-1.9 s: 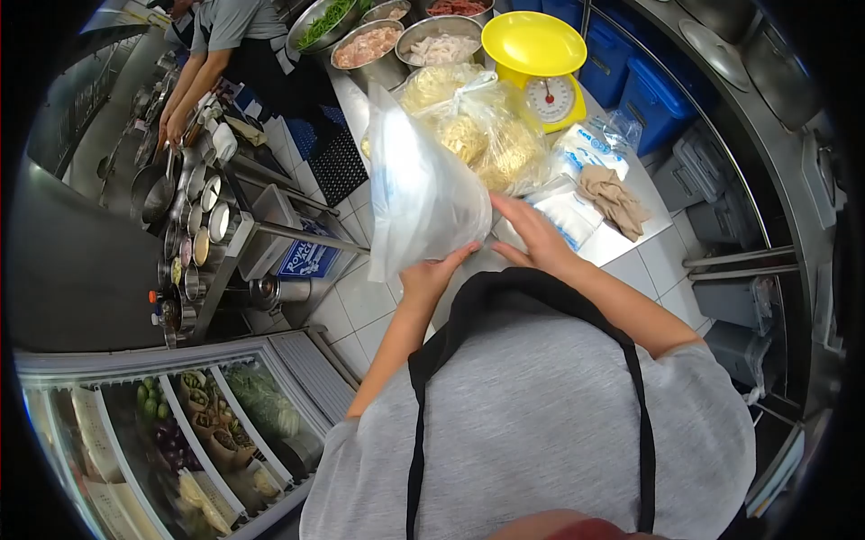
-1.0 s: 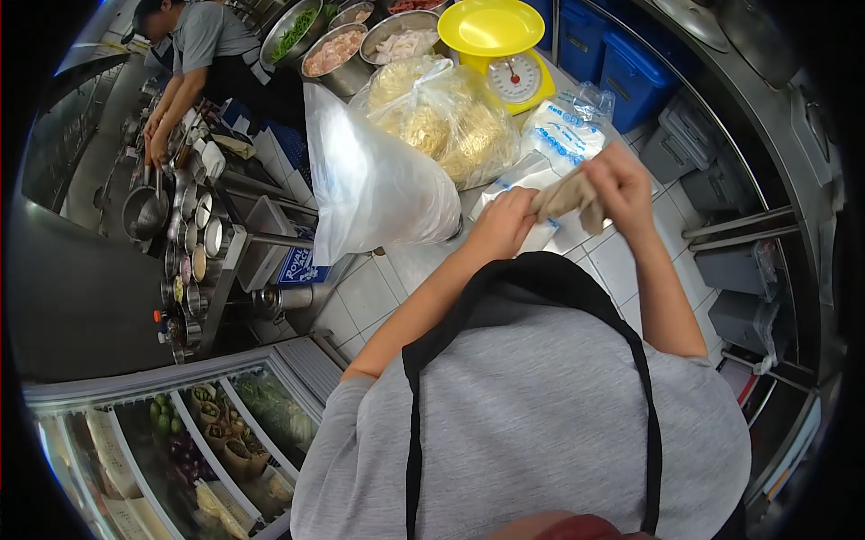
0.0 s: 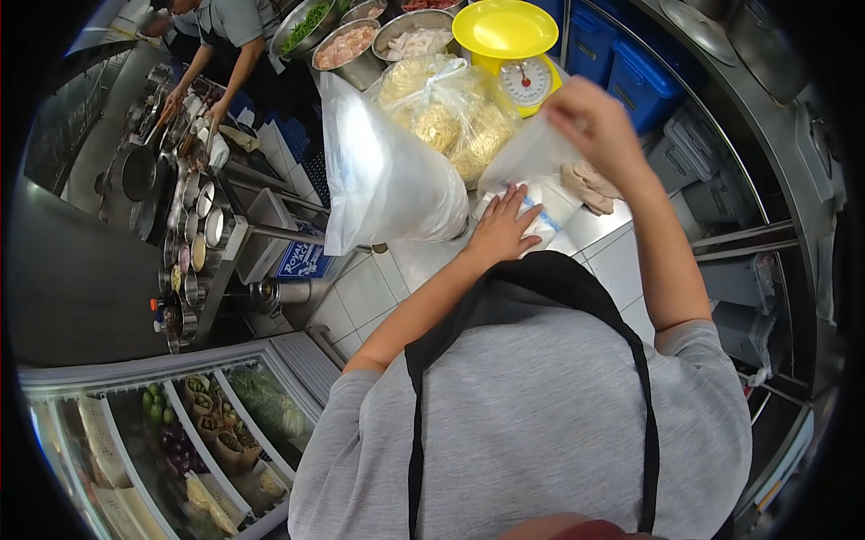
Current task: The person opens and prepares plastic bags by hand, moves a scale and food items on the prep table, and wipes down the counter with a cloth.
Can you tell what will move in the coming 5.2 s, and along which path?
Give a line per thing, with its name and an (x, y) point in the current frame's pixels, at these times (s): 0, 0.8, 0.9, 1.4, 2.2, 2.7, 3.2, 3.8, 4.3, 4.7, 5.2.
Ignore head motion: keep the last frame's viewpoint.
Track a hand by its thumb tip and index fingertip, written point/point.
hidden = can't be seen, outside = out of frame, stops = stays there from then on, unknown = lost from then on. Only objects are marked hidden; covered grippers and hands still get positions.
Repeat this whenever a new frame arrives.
clear plastic bag with blue print: (527, 154) (552, 204) (558, 190) (551, 182) (328, 312) (165, 146) (304, 176) (345, 176) (331, 156) (293, 163) (342, 176)
left hand: (537, 240)/(540, 207) (548, 216)/(537, 202) (533, 204)/(520, 198) (510, 172)/(506, 163) (386, 324)/(389, 271) (233, 208)/(184, 152) (380, 221)/(351, 211) (402, 227)/(380, 201) (405, 224)/(357, 176) (416, 241)/(340, 173) (424, 234)/(378, 195)
right hand: (554, 114)/(555, 111) (590, 170)/(583, 176) (627, 145)/(614, 147) (588, 189)/(591, 186) (571, 373)/(570, 331) (383, 167)/(360, 78) (427, 218)/(430, 191) (449, 233)/(450, 198) (416, 201)/(416, 123) (399, 205)/(387, 96) (411, 213)/(412, 146)

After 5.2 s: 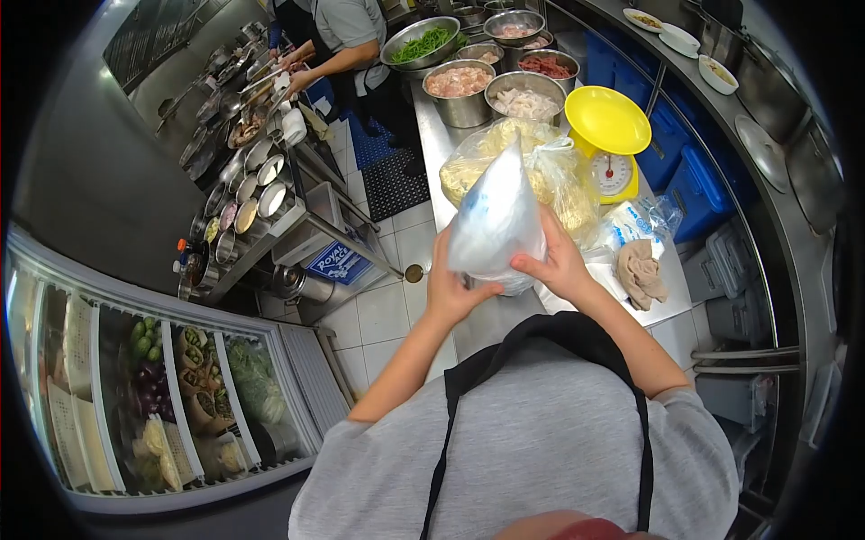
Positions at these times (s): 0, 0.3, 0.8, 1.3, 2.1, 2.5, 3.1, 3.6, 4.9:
clear plastic bag with blue print: hidden (493, 330) (577, 295) (550, 295) (596, 297) (544, 264) (510, 177) (514, 199) (526, 211)
left hand: (502, 284)/(472, 237) (515, 352)/(509, 323) (536, 316)/(533, 282) (560, 311)/(556, 274) (552, 314)/(561, 289) (505, 360)/(483, 332) (481, 242)/(472, 201) (477, 263)/(473, 238) (502, 296)/(492, 290)
right hand: (508, 265)/(524, 207) (526, 352)/(524, 306) (607, 283)/(630, 280) (537, 341)/(559, 318) (623, 363)/(636, 348) (578, 320)/(607, 293) (507, 268)/(527, 239) (520, 270)/(522, 260) (531, 298)/(540, 278)

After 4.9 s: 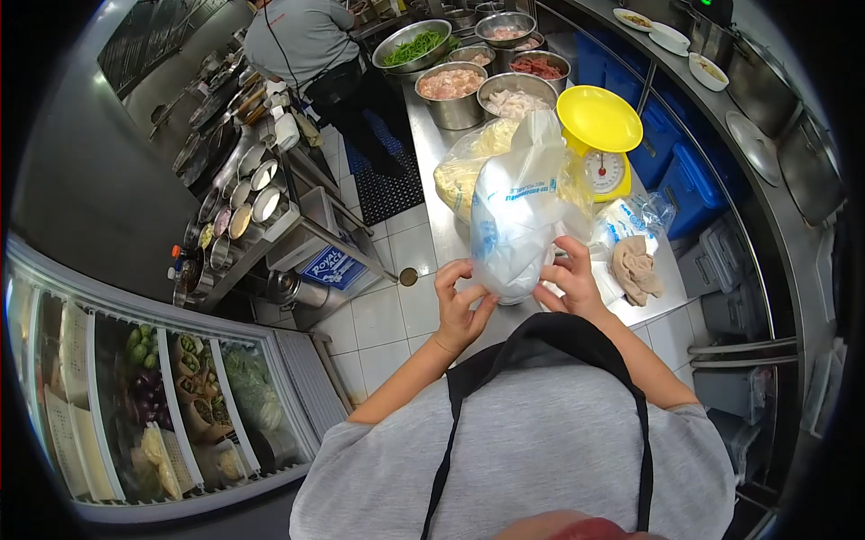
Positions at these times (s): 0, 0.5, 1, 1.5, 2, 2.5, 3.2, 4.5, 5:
clear plastic bag with blue print: (520, 209) (522, 213) (502, 217) (494, 217) (484, 222) (469, 219) stops
clear plastic bag with blue print: hidden hidden hidden hidden (583, 281) (583, 281) (575, 286) (615, 247) (599, 268)
left hand: (499, 294)/(489, 288) (516, 307)/(435, 225) (512, 286)/(484, 213) (542, 287)/(461, 186) (516, 283)/(471, 226) (507, 328)/(500, 304) (515, 323)/(517, 315) (559, 311)/(565, 284) (583, 291)/(575, 271)
right hand: (528, 295)/(537, 275) (529, 295)/(561, 206) (518, 280)/(529, 210) (502, 252)/(507, 161) (509, 270)/(528, 213) (586, 317)/(585, 297) (591, 291)/(591, 286) (612, 221)/(612, 220) (570, 280)/(584, 284)

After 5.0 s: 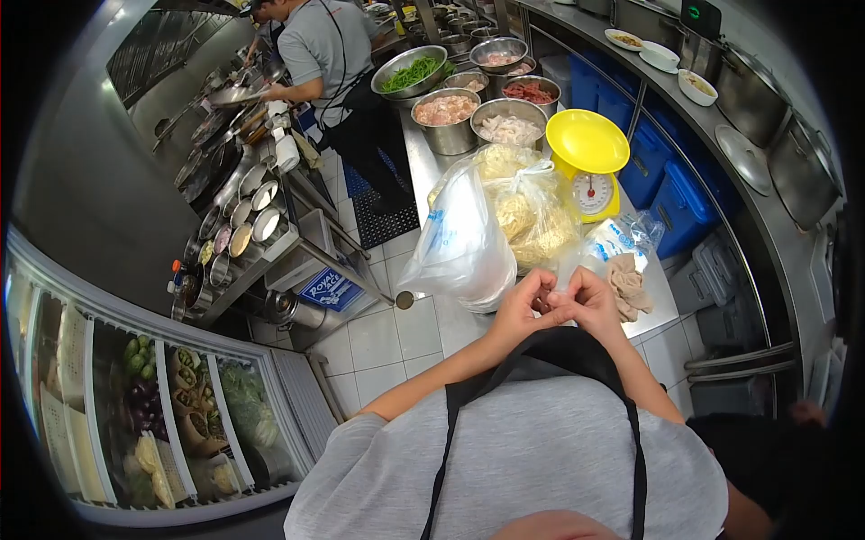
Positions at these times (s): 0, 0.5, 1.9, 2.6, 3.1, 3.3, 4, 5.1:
clear plastic bag with blue print: (565, 277) (561, 282) (570, 298) (414, 191) (430, 187) (442, 232) (451, 227) (446, 220)
left hand: (568, 307)/(561, 289) (560, 304)/(547, 305) (569, 321)/(553, 312) (396, 273)/(378, 251) (461, 280)/(440, 255) (458, 292)/(443, 261) (468, 295)/(443, 253) (483, 285)/(442, 240)
right hand: (555, 297)/(569, 300) (567, 289)/(565, 297) (573, 289)/(572, 301) (542, 282)/(568, 228) (486, 285)/(498, 261) (489, 296)/(506, 277) (499, 287)/(507, 258) (464, 269)/(477, 186)

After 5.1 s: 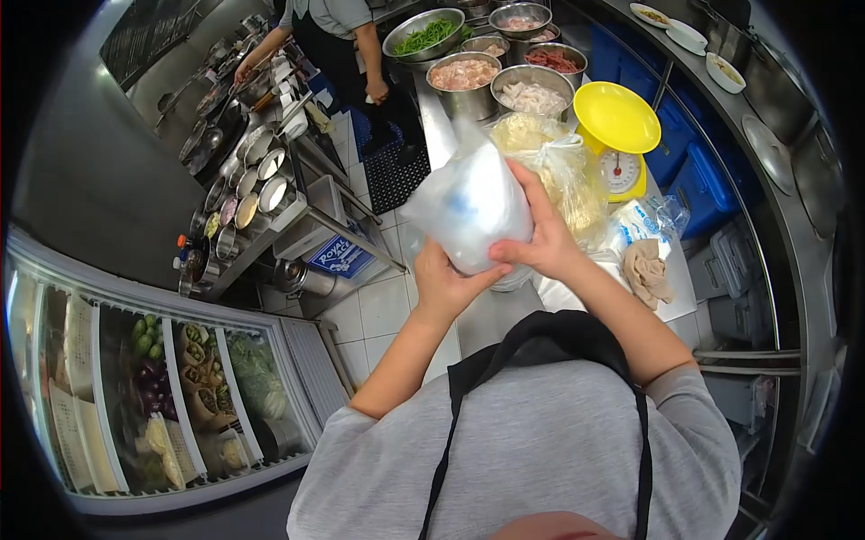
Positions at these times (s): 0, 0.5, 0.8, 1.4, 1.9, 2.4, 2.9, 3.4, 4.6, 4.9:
clear plastic bag with blue print: (470, 202) (472, 212) (485, 218) (486, 215) (486, 215) (486, 215) (486, 215) (486, 215) hidden hidden
clear plastic bag with blue print: hidden hidden hidden (578, 306) (604, 288) (609, 288) (592, 284) (583, 274) (464, 180) (480, 193)
left hand: (506, 270)/(462, 218) (491, 275)/(467, 237) (498, 288)/(469, 260) (582, 311)/(575, 265) (597, 312)/(571, 239) (582, 292)/(586, 272) (589, 298)/(574, 288) (572, 335)/(564, 318) (475, 260)/(452, 253) (474, 270)/(454, 259)
right hand: (487, 257)/(504, 162) (491, 268)/(511, 185) (510, 291)/(521, 238) (589, 318)/(606, 312) (624, 299)/(642, 304) (639, 256)/(647, 266) (576, 315)/(588, 315) (607, 350)/(631, 321) (510, 274)/(526, 252) (512, 288)/(532, 255)

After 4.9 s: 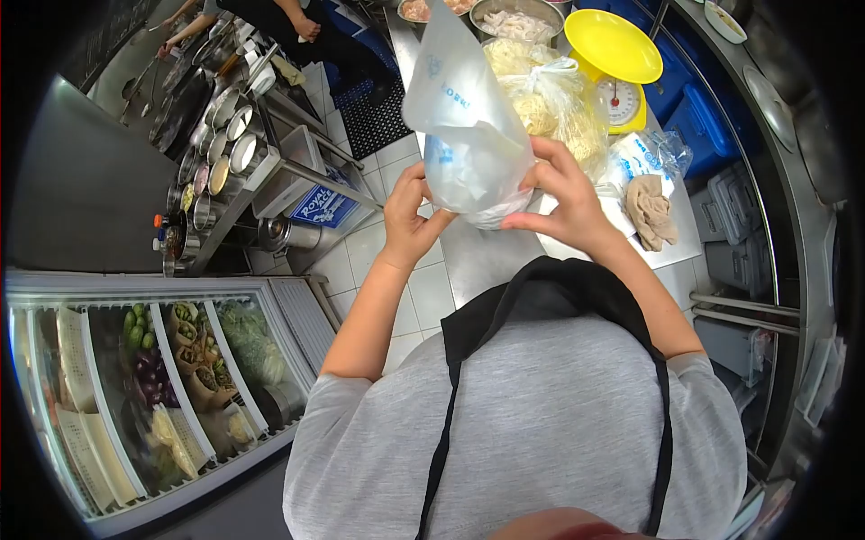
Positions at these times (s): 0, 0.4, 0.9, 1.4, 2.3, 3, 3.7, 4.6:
beige cloth: (650, 211) (650, 211) (650, 211) (650, 211) (650, 211) (645, 201) (666, 222) hidden
clear plastic bag with blue print: (464, 121) (485, 163) (483, 166) (469, 143) (474, 162) (445, 128) stops
clear plastic bag with blue print: hidden hidden hidden hidden (599, 227) (599, 227) (599, 227) (589, 196)
left hand: (463, 206)/(438, 196) (488, 261)/(476, 196) (494, 253)/(473, 235) (549, 241)/(482, 141) (542, 233)/(446, 129) (481, 241)/(461, 233) (584, 245)/(586, 223) (597, 252)/(595, 225)
right hand: (508, 225)/(529, 187) (523, 228)/(516, 167) (525, 259)/(531, 236) (493, 222)/(495, 107) (502, 190)/(483, 91) (650, 222)/(657, 202) (693, 208)/(683, 209) (616, 182)/(624, 179)

